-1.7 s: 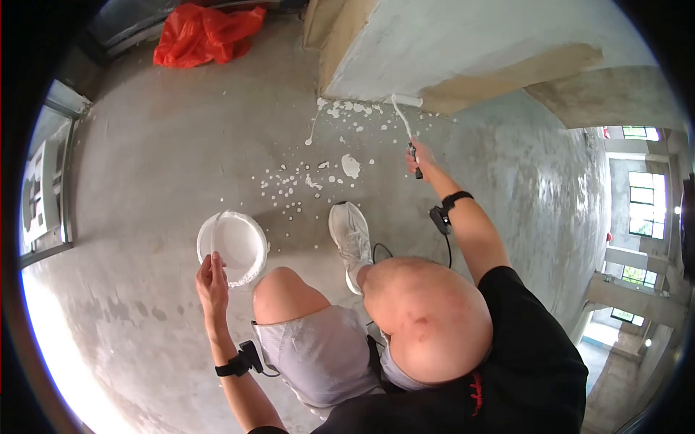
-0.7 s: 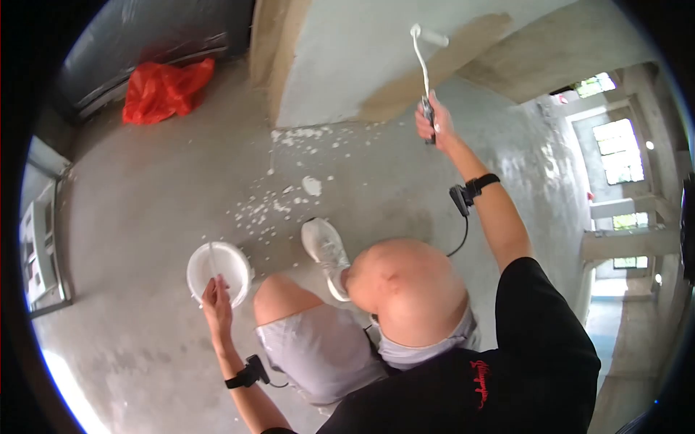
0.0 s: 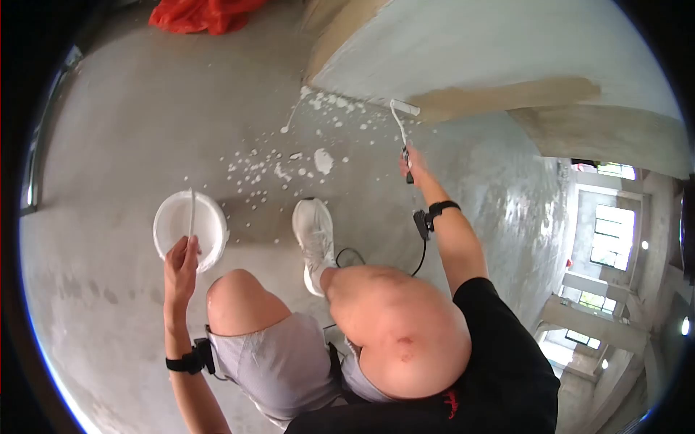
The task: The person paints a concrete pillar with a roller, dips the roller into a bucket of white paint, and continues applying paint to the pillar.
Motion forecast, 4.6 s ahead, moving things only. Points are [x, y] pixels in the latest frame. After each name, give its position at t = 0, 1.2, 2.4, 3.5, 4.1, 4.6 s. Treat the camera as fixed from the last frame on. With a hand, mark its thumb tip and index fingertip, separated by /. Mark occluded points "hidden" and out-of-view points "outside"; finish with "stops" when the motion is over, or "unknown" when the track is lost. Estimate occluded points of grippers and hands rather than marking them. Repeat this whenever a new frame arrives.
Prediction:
small paint roller with black grip: [402, 130] [411, 132] [609, 108] [422, 133] [584, 128] [559, 123]
left hand: [192, 236]/[195, 256] [191, 236]/[193, 259] [184, 233]/[187, 253] [169, 232]/[177, 252] [188, 232]/[191, 251] [189, 232]/[192, 252]
right hand: [409, 140]/[402, 156] [414, 139]/[406, 153] [603, 129]/[587, 138] [428, 145]/[421, 161] [585, 145]/[569, 156] [558, 140]/[542, 152]

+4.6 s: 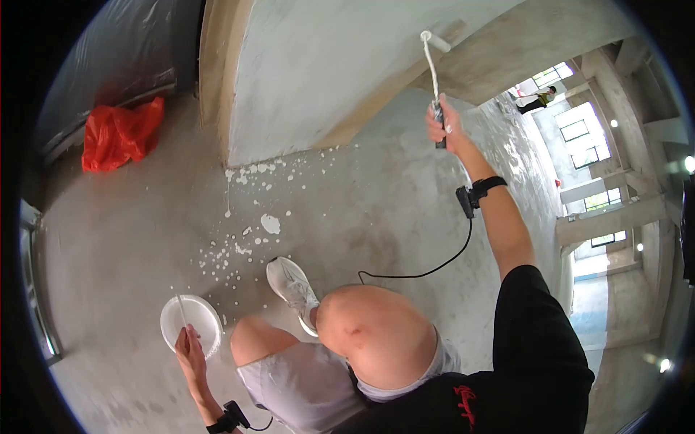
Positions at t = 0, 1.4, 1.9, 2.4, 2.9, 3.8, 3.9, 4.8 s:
small paint roller with black grip: [434, 79] hidden [482, 215] [318, 300] [271, 312] [271, 301] [272, 302] [287, 301]
white paint bucket: [191, 327] [193, 327] [204, 326] [238, 313] [242, 313] [246, 303] stops
left hand: [187, 326]/[197, 341] [194, 315]/[203, 325] [189, 306]/[196, 326] [228, 298]/[228, 311] [233, 298]/[237, 310] [232, 298]/[228, 302] [230, 300]/[226, 305] [218, 296]/[218, 297]
right hand: [443, 94]/[433, 115] [509, 265]/[508, 282] [491, 238]/[491, 249] [364, 304]/[373, 294] [301, 306]/[309, 289] [294, 298]/[290, 287] [294, 299]/[289, 287] [325, 299]/[317, 283]

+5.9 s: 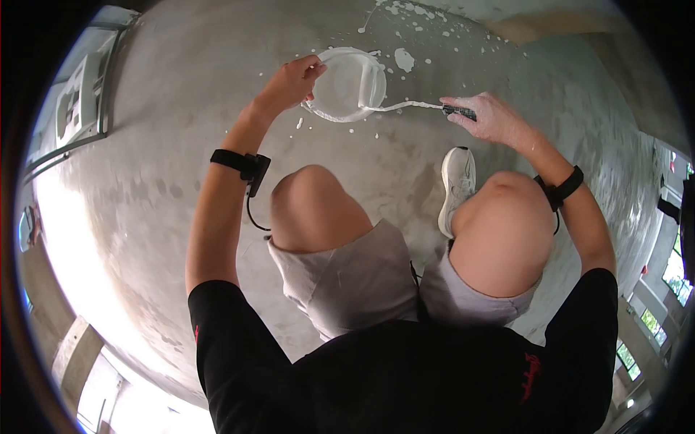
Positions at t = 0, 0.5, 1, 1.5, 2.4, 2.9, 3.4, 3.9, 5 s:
small paint roller with black grip: [406, 104] [400, 92] [401, 92] [399, 96] [488, 46] hidden hidden [590, 25] hidden
white paint bucket: [344, 85] [343, 83] [340, 84] [337, 84] [329, 51] stops
left hand: [324, 68]/[317, 76] [326, 69]/[318, 78] [325, 67]/[318, 75] [332, 55]/[323, 62] [322, 32]/[314, 41] [321, 24]/[316, 35] [324, 23]/[319, 33] [328, 23]/[324, 32] [322, 22]/[318, 31]
right hand: [453, 118]/[445, 101] [449, 95]/[438, 83] [451, 90]/[440, 79] [452, 99]/[441, 87] [518, 86]/[524, 90] [613, 62]/[609, 69] unknown

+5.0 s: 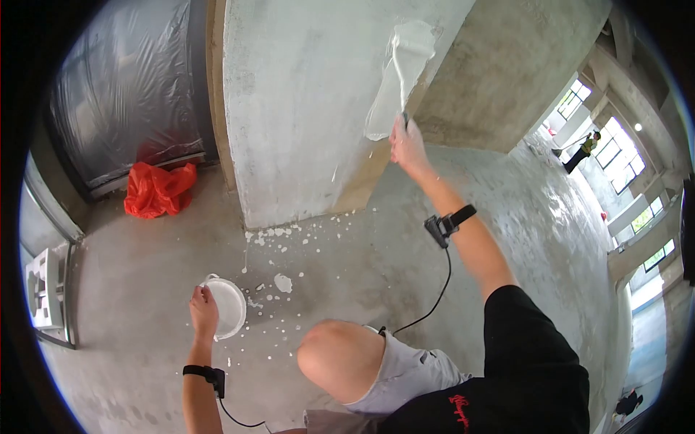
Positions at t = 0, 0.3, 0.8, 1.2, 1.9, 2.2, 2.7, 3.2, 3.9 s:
small paint roller with black grip: [402, 82] [371, 153] [379, 142] [422, 72] [358, 189] [367, 177] [428, 87] [408, 120] [391, 158]
left hand: [205, 287]/[206, 294] [206, 288]/[207, 294] [210, 288]/[209, 294] [213, 287]/[212, 295] [218, 289]/[217, 298] [220, 289]/[219, 297] [224, 289]/[223, 294] [225, 288]/[223, 294] [231, 289]/[230, 295]
right hand: [399, 117]/[396, 131] [374, 186]/[375, 197] [382, 174]/[381, 191] [418, 99]/[413, 119] [363, 216]/[365, 232] [373, 206]/[377, 221] [429, 109]/[427, 128] [410, 150]/[409, 167] [395, 184]/[395, 203]

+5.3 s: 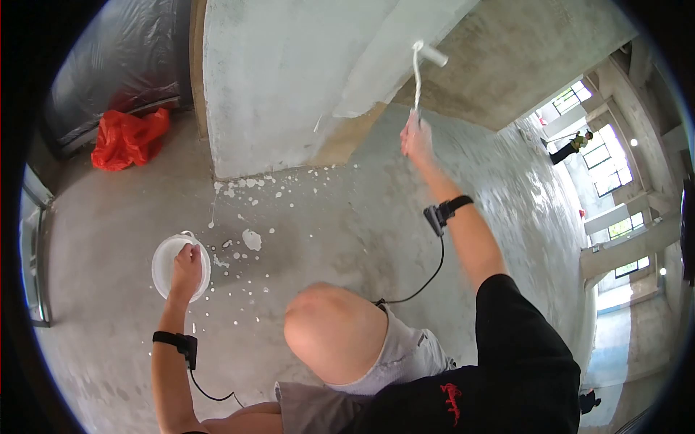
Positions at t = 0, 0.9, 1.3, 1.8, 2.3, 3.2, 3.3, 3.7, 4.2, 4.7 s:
small paint roller with black grip: [418, 85] [406, 115] [410, 86] [354, 151] [384, 103] [339, 156] [337, 157] [322, 139] [314, 175] [344, 82]
white paint bucket: [181, 268] [181, 270] [179, 279] [181, 276] [182, 275] [189, 286] [190, 285] [186, 284] [181, 286] [186, 286]
left hand: [196, 247]/[194, 254] [183, 248]/[183, 251] [174, 248]/[175, 256] [168, 249]/[169, 257] [166, 250]/[169, 257] [171, 263]/[172, 278] [170, 262]/[173, 277] [164, 264]/[168, 282] [156, 267]/[160, 286] [163, 267]/[167, 284]
right hand: [414, 110]/[409, 129] [397, 149]/[401, 154] [405, 113]/[401, 131] [358, 174]/[361, 190] [382, 129]/[380, 149] [341, 181]/[347, 192] [340, 184]/[347, 196] [319, 173]/[326, 183] [316, 198]/[321, 210] [336, 120]/[339, 135]

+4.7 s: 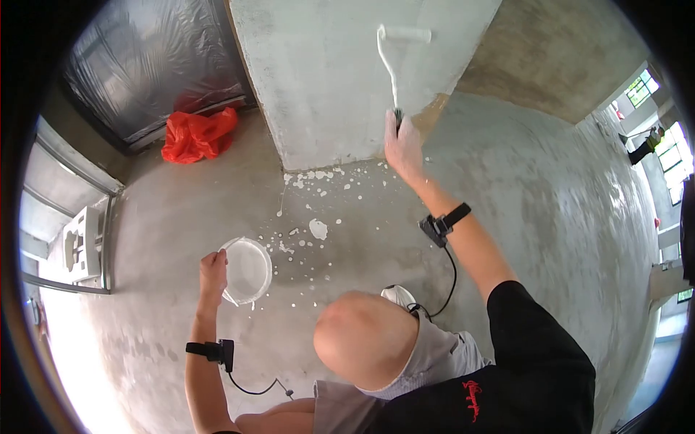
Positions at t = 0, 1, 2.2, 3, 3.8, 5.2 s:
small paint roller with black grip: [392, 76] [365, 180] [406, 164] [427, 97] [406, 134] [414, 132]
white paint bucket: [243, 270] [241, 277] [244, 268] [240, 273] [239, 273] [231, 281]
left hand: [222, 252]/[226, 267] [219, 258]/[223, 273] [218, 251]/[222, 263] [214, 255]/[216, 266] [215, 255]/[219, 268] [204, 266]/[209, 276]
right hand: [388, 115]/[394, 130] [365, 197]/[373, 210] [407, 187]/[413, 200] [422, 130]/[425, 144] [406, 165]/[412, 177] [417, 160]/[422, 177]

